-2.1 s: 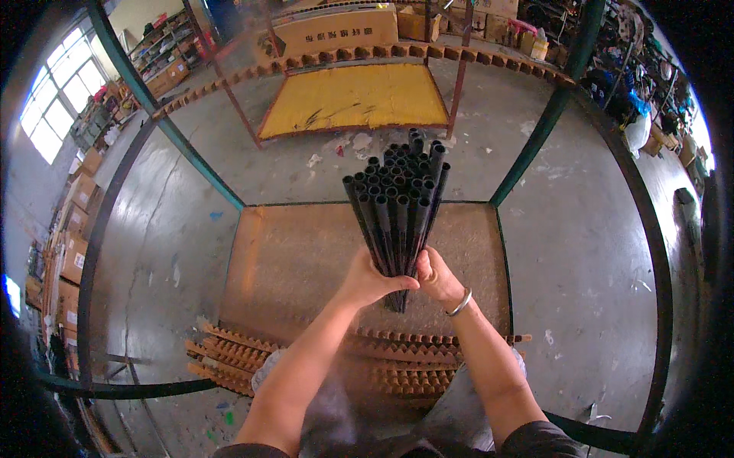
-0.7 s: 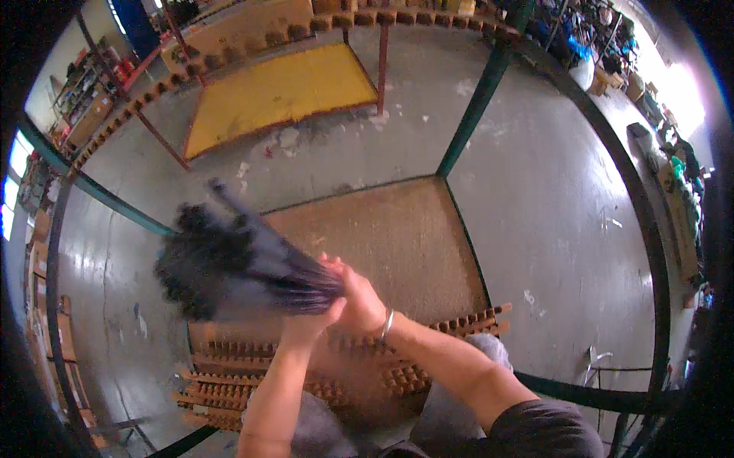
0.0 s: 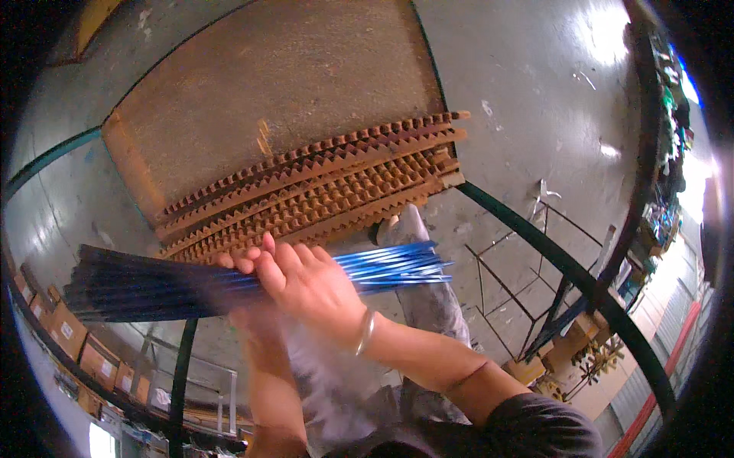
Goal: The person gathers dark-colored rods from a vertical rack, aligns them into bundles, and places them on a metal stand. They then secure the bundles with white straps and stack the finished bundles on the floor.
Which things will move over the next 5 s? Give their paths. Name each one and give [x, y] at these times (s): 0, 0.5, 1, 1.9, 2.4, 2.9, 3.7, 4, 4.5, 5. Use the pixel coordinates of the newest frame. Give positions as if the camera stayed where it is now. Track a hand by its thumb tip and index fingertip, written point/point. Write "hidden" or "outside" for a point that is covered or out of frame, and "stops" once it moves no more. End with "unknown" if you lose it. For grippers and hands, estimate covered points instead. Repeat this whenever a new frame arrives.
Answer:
bundle of dark blue rods: [252, 284] [331, 377] [404, 404] [517, 393] [560, 353] [573, 313] stops
left hand: [233, 320]/[227, 263] [315, 380]/[314, 347] [390, 402]/[394, 384] [516, 402]/[510, 383] [548, 364]/[547, 355] [565, 330]/[565, 319] [551, 330]/[565, 311] [553, 324]/[555, 296] [546, 323]/[558, 296] [538, 326]/[551, 302]
right hand: [279, 283]/[267, 253] [342, 385]/[346, 352] [396, 406]/[409, 384] [505, 395]/[516, 387] [552, 362]/[552, 349] [568, 317]/[566, 312] [556, 325]/[559, 324] [553, 319]/[551, 312] [551, 319]/[545, 312] [546, 323]/[538, 316]

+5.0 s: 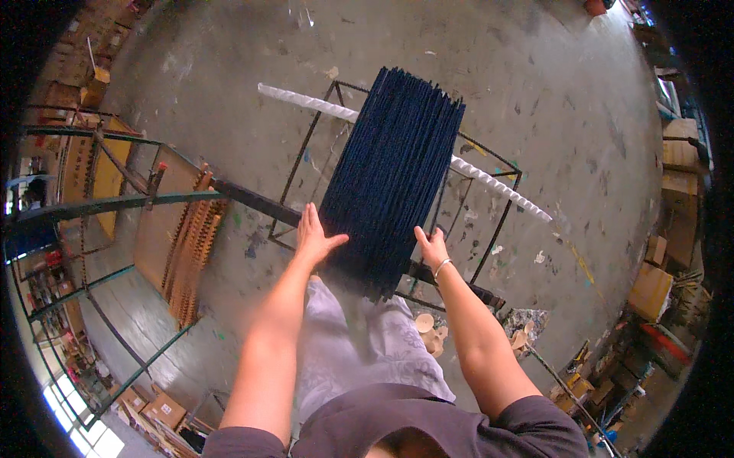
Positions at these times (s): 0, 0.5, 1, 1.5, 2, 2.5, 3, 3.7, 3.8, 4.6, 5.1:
pale gray strap: hidden hidden hidden hidden hidden [264, 331] [417, 303] [413, 276] [412, 262] [382, 200] [379, 211]
left hand: [344, 240]/[308, 204] [285, 340]/[262, 314] [211, 331]/[203, 321] unknown
right hand: [413, 228]/[434, 228] [428, 249]/[441, 240] [417, 299]/[429, 292] [405, 335]/[420, 331] [378, 357]/[381, 359] [295, 346]/[239, 311] [472, 309]/[447, 289] [458, 267]/[447, 266] [472, 272]/[463, 266] [452, 229]/[448, 227] [410, 213]/[403, 212]

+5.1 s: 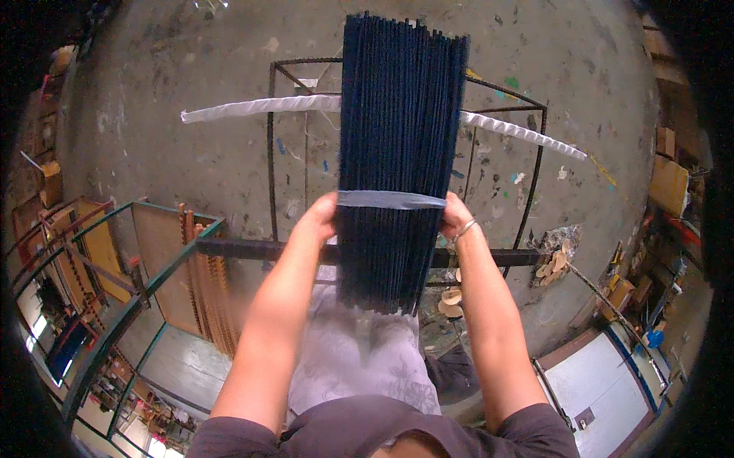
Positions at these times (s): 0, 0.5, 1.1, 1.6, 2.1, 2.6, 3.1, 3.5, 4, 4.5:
bundle of dark blue rods: [397, 166] [394, 165] [393, 170] [391, 174] [388, 172] [384, 178] [400, 170] [408, 173] [412, 179] [395, 174]
pale gray strap: [391, 199] [390, 222] [388, 227] [387, 216] [382, 209] [377, 215] [420, 206] [423, 210] [427, 207] [416, 213]
left hand: [351, 191]/[362, 195] [379, 191]/[382, 195] [382, 197]/[385, 194] [376, 182]/[381, 180] [379, 184]/[381, 184] [369, 178]/[374, 180] [424, 194]/[439, 184] [425, 194]/[438, 186] [422, 201]/[411, 201] [403, 204]/[391, 197]
right hand: [428, 191]/[419, 191] [404, 185]/[394, 185] [399, 186]/[392, 187] [420, 207]/[423, 205] [414, 193]/[410, 199] [409, 180]/[400, 181] [424, 191]/[426, 189] [432, 206]/[434, 202] [423, 209]/[427, 201] [417, 229]/[419, 217]

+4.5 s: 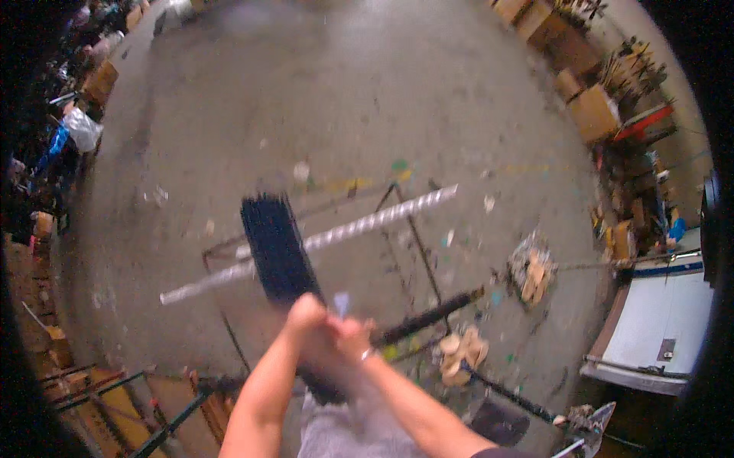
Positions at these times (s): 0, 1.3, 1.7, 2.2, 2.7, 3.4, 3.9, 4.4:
pale gray strap: [333, 315] [324, 319] [322, 299] [320, 310] [316, 312] [305, 319] [305, 319] [281, 318]
left hand: [324, 312]/[315, 311] [316, 329]/[315, 324] [316, 323]/[314, 321] [316, 318]/[315, 320] [314, 313]/[316, 321] [289, 302]/[285, 303] [282, 310]/[279, 313] [301, 326]/[304, 327]
right hand: [333, 325]/[328, 317] [327, 315]/[330, 311] [324, 297]/[328, 298] [347, 330]/[351, 322] [319, 327]/[323, 315] [322, 306]/[327, 327] [340, 308]/[346, 327] [261, 313]/[263, 304]

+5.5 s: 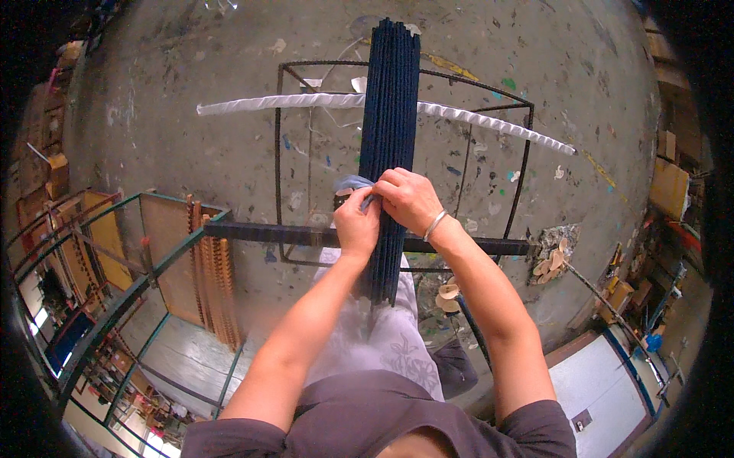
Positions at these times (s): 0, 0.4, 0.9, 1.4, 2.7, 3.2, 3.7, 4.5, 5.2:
bundle of dark blue rods: [388, 160] [388, 160] [388, 160] [388, 160] [382, 406] outside outside outside outside
pale gray strap: [367, 192] [379, 196] [380, 195] [388, 195] [388, 403] outside outside outside outside
left hand: [377, 198]/[373, 190] [379, 200]/[382, 198] [380, 199]/[379, 197] [370, 182]/[355, 168] [348, 415]/[424, 381] outside outside outside outside
right hand: [385, 198]/[383, 194] [391, 189]/[393, 189] [394, 203]/[395, 201] [406, 211]/[430, 187] [441, 417]/[421, 393] outside outside outside outside

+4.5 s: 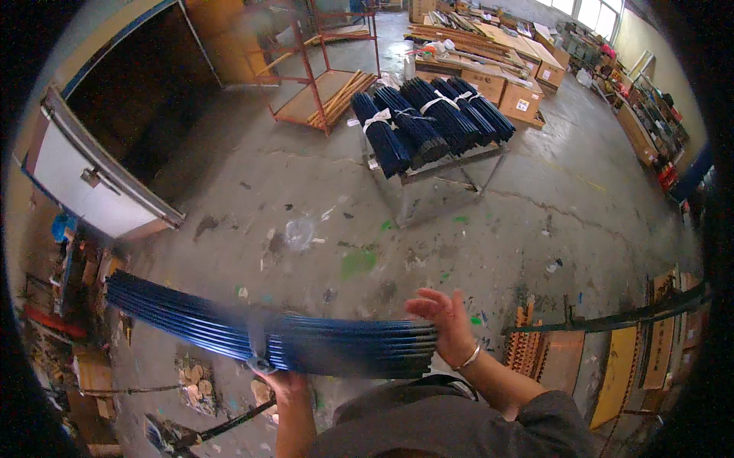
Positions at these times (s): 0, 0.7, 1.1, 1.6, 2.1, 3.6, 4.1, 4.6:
bundle of dark blue rods: [270, 341] [342, 170] [393, 139] [389, 135] [417, 125] [405, 129] stops
pale gray strap: [258, 340] [348, 168] [396, 137] [396, 130] [420, 119] [410, 115] stops
left hand: [252, 345]/[262, 321] [326, 169]/[348, 167] [380, 133]/[396, 139] [388, 124]/[392, 131] [418, 112]/[413, 123] [426, 149]/[419, 149] [474, 164]/[466, 166] [522, 139]/[515, 142]
right hand: [460, 287]/[418, 293] [472, 208]/[439, 204] [496, 174]/[469, 170] [505, 217]/[492, 223] [448, 340]/[451, 347] [489, 308]/[486, 312] [527, 278]/[524, 282] [564, 248]/[562, 254]

